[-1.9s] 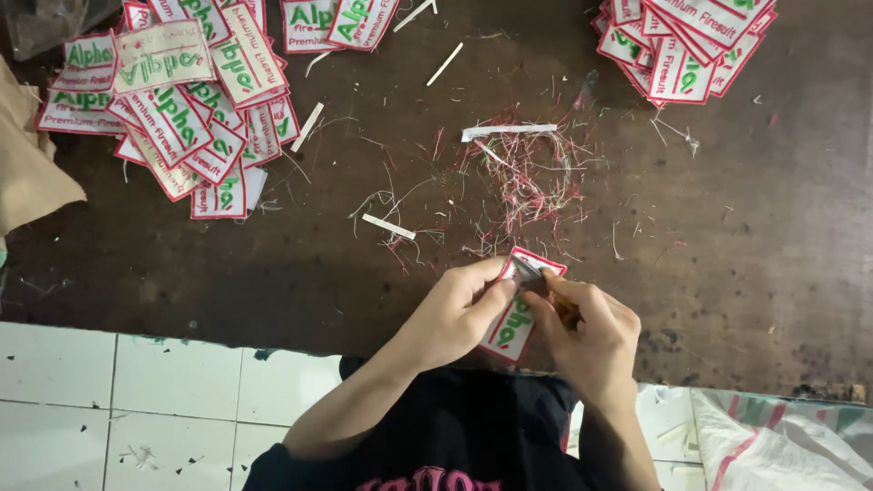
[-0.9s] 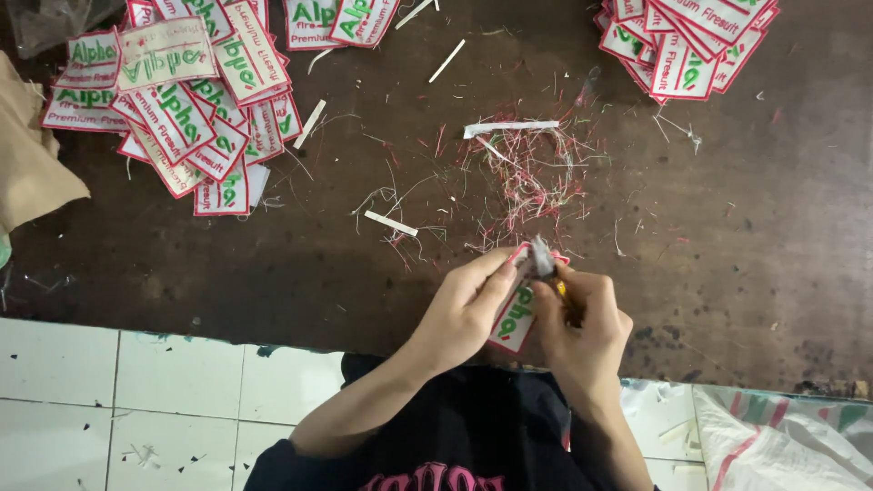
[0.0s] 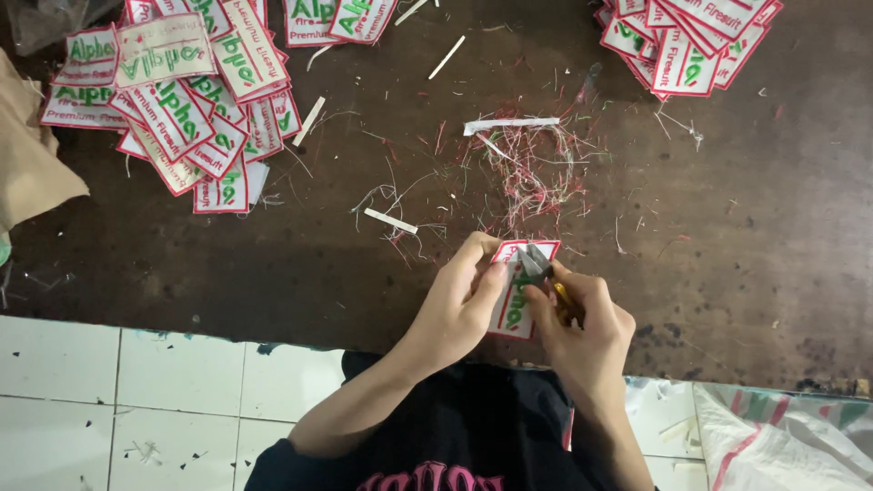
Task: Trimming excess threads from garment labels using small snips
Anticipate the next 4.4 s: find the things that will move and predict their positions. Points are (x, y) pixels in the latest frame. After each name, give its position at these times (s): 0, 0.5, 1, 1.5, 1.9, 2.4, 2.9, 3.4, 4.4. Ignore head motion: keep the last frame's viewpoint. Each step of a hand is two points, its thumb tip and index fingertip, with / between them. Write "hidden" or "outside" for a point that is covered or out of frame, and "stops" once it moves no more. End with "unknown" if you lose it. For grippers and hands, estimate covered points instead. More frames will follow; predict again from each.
red-bordered Alpha garment label: (520, 288) (521, 287) (520, 278) (527, 279) (520, 287) (497, 309) (497, 310) (497, 303) (534, 288)
small yellow-handled thread snips: (555, 286) (559, 285) (573, 291) (556, 281) (565, 289) (583, 275) (578, 277) (598, 259) (652, 260)
left hand: (503, 264)/(517, 261) (508, 262)/(529, 262) (501, 259)/(528, 232) (513, 266)/(539, 237) (503, 262)/(515, 255) (506, 271)/(529, 269) (507, 278)/(532, 272) (507, 275)/(526, 269) (520, 270)/(552, 247)
right hand: (534, 292)/(556, 269) (530, 293)/(559, 273) (544, 300)/(581, 274) (539, 285)/(561, 270) (548, 292)/(577, 267) (567, 284)/(592, 258) (569, 278)/(582, 267) (578, 273)/(599, 243) (625, 238)/(594, 252)

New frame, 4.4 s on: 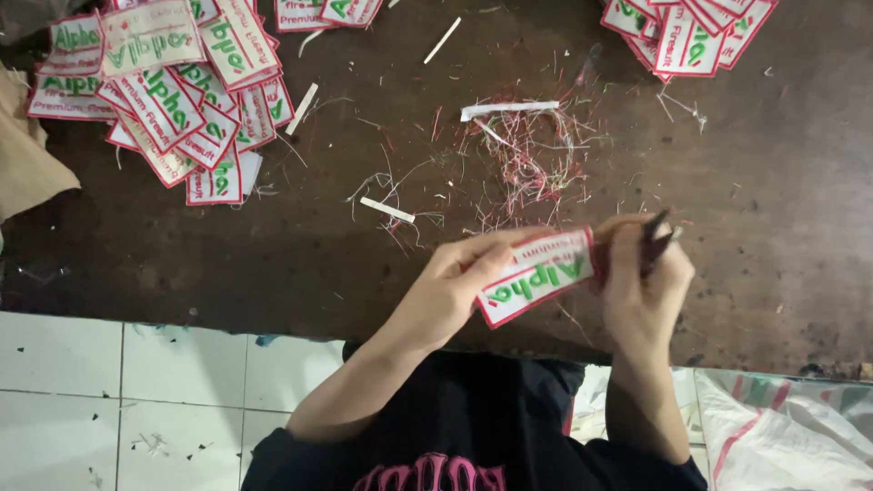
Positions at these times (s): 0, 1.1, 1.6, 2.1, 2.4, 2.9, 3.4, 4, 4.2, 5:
red-bordered Alpha garment label: (533, 276) (530, 252) (526, 247) (514, 203) (508, 230) (490, 218) (493, 222) (494, 227) (489, 218) (496, 222)
small yellow-handled thread snips: (653, 245) (560, 263) (550, 264) (614, 263) (606, 266) (583, 278) (583, 278) (573, 274) (580, 276) (578, 281)
left hand: (518, 257)/(551, 234) (493, 247)/(518, 239) (496, 243)/(507, 249) (497, 228)/(493, 226) (526, 270)/(529, 241) (498, 267)/(505, 265) (508, 261)/(512, 249) (514, 262)/(517, 245) (507, 252)/(513, 236) (511, 259)/(515, 242)
right hand: (626, 224)/(594, 238) (535, 273)/(572, 253) (528, 272)/(557, 258) (577, 281)/(601, 245) (560, 260)/(558, 252) (549, 274)/(578, 257) (553, 274)/(576, 264) (552, 275)/(560, 264) (550, 283)/(578, 260) (549, 280)/(569, 268)

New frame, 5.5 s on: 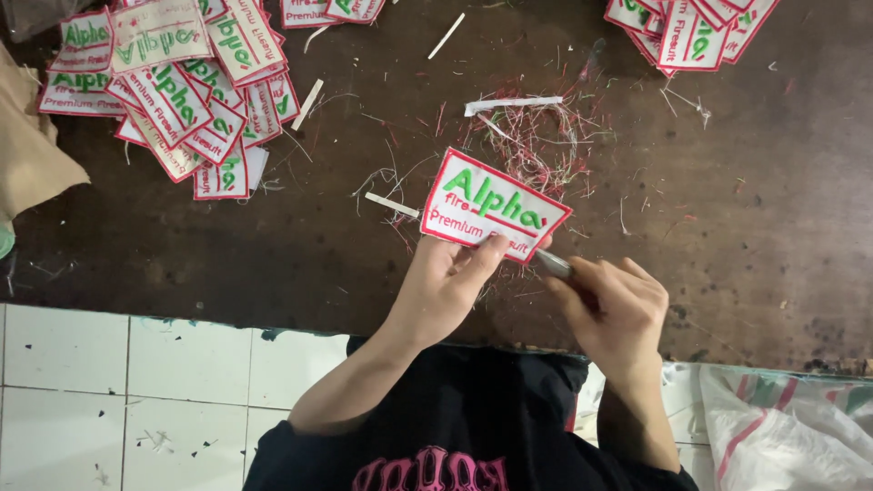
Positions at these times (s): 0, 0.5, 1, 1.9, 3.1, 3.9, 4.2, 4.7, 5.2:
red-bordered Alpha garment label: (492, 207) (471, 202) (489, 207) (512, 222) (533, 239) (526, 250) (525, 252) (534, 264) (542, 266)
small yellow-handled thread snips: (573, 277) (639, 242) (646, 250) (575, 266) (600, 288) (592, 265) (575, 262) (586, 262) (616, 265)
left hand: (518, 241)/(521, 222) (484, 236)/(487, 212) (494, 234)/(504, 209) (530, 254)/(530, 227) (510, 255)/(532, 235) (512, 248)/(527, 231) (508, 254)/(523, 243) (519, 258)/(539, 258) (511, 250)/(508, 243)
right hand: (547, 278)/(566, 267) (605, 228)/(586, 231) (615, 236)/(601, 225) (585, 273)/(557, 300) (554, 250)/(564, 247) (559, 254)/(578, 251) (543, 269)/(586, 247) (542, 265)/(574, 241) (570, 250)/(603, 243)

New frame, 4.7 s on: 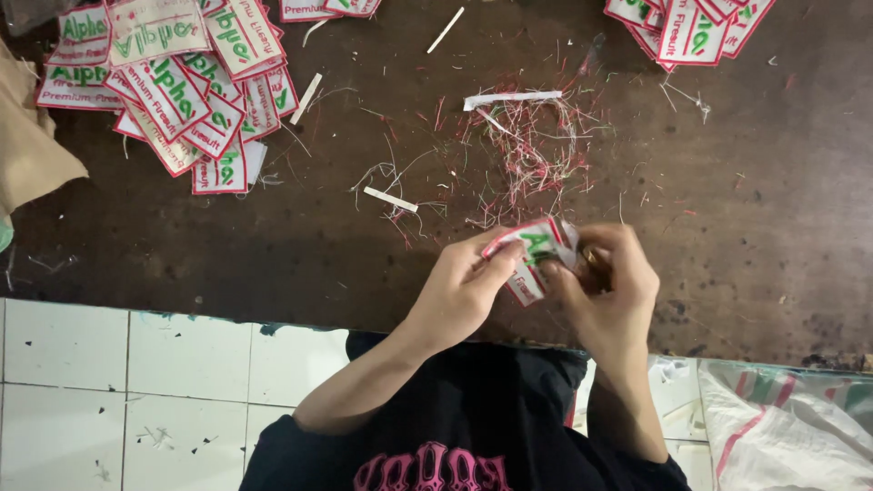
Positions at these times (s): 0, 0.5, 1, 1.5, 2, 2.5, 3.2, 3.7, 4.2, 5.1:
red-bordered Alpha garment label: (532, 258) (540, 260) (539, 250) (541, 254) (539, 245) (553, 280) (549, 234) (553, 225) stops
small yellow-handled thread snips: (584, 256) (614, 259) (564, 271) (568, 268) (620, 258) (708, 253) (641, 278) (569, 269) (559, 271) (566, 265)
left hand: (517, 252)/(538, 252) (509, 244)/(507, 237) (511, 245)/(524, 242) (503, 247)/(517, 244) (512, 247)/(516, 244) (514, 256)/(521, 260) (509, 236)/(536, 223) (524, 233)/(541, 195) (525, 249)/(537, 216) (525, 246)/(537, 215)
right hand: (540, 259)/(573, 235) (568, 244)/(601, 237) (536, 272)/(563, 251) (547, 267)/(572, 264) (601, 255)/(631, 241) (671, 235)/(674, 210) (615, 278)/(653, 254) (539, 277)/(584, 246) (532, 277)/(576, 257) (543, 265)/(577, 252)

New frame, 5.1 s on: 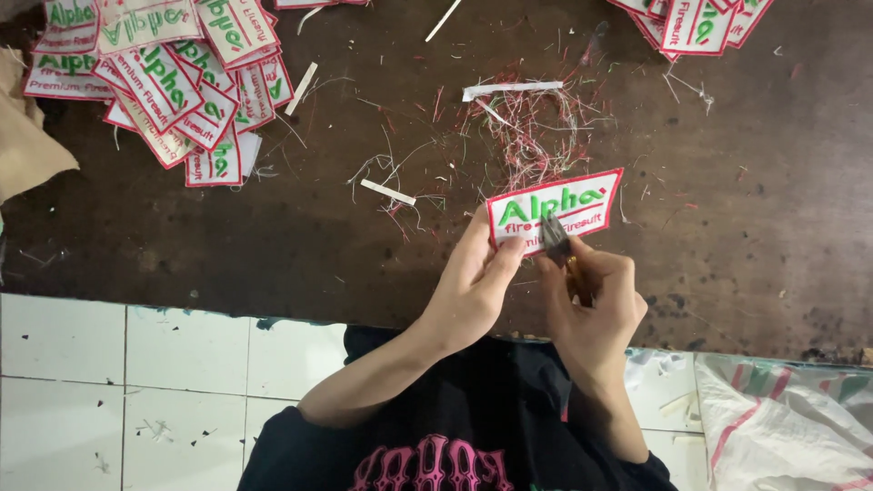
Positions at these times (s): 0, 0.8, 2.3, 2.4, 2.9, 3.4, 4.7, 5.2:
red-bordered Alpha garment label: (552, 214) (550, 220) (538, 211) (532, 228) (525, 216) (532, 219) (524, 216) (523, 216)
small yellow-handled thread snips: (566, 259) (558, 262) (630, 259) (696, 248) (585, 264) (571, 260) (574, 254) (573, 251)
left hand: (525, 241)/(537, 209) (522, 229)/(527, 224) (517, 226)/(542, 230) (499, 226)/(529, 230) (511, 215)/(525, 231) (508, 228)/(519, 250) (513, 219)/(526, 217) (505, 222)/(518, 218)
right hand: (543, 259)/(577, 247) (532, 263)/(571, 249) (612, 250)/(605, 201) (709, 232)/(709, 180) (552, 269)/(591, 254) (542, 259)/(572, 254) (549, 259)/(569, 253) (551, 256)/(571, 252)

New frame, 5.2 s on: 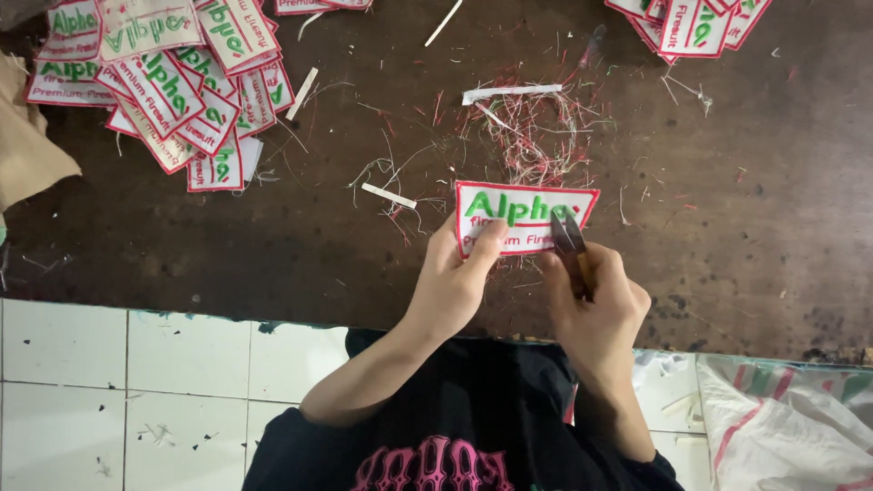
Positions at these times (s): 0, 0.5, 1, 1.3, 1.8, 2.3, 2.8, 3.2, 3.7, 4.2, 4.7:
red-bordered Alpha garment label: (522, 218) (537, 234) (547, 228) (521, 249) (500, 281) (505, 277) (544, 260) (527, 264) (524, 275) (523, 277) (520, 250)
small yellow-handled thread snips: (573, 252) (625, 252) (643, 246) (637, 261) (568, 258) (594, 259) (604, 265) (613, 278) (615, 280) (606, 280) (608, 273)
left hand: (505, 225)/(518, 220) (516, 232)/(529, 243) (477, 211)/(501, 192) (501, 219)/(509, 210) (509, 237)/(525, 236) (511, 236)/(526, 236) (487, 226)/(536, 214) (527, 254)/(553, 234) (526, 270)/(560, 260) (523, 275)/(558, 261) (512, 245)/(525, 235)
right hand: (551, 258)/(571, 254) (586, 247)/(588, 251) (595, 248)/(593, 250) (609, 271)/(650, 241) (546, 257)/(581, 244) (567, 264)/(603, 261) (568, 267)/(576, 265) (580, 286)/(603, 259) (582, 285)/(612, 282) (566, 286)/(599, 285) (579, 282)/(597, 293)

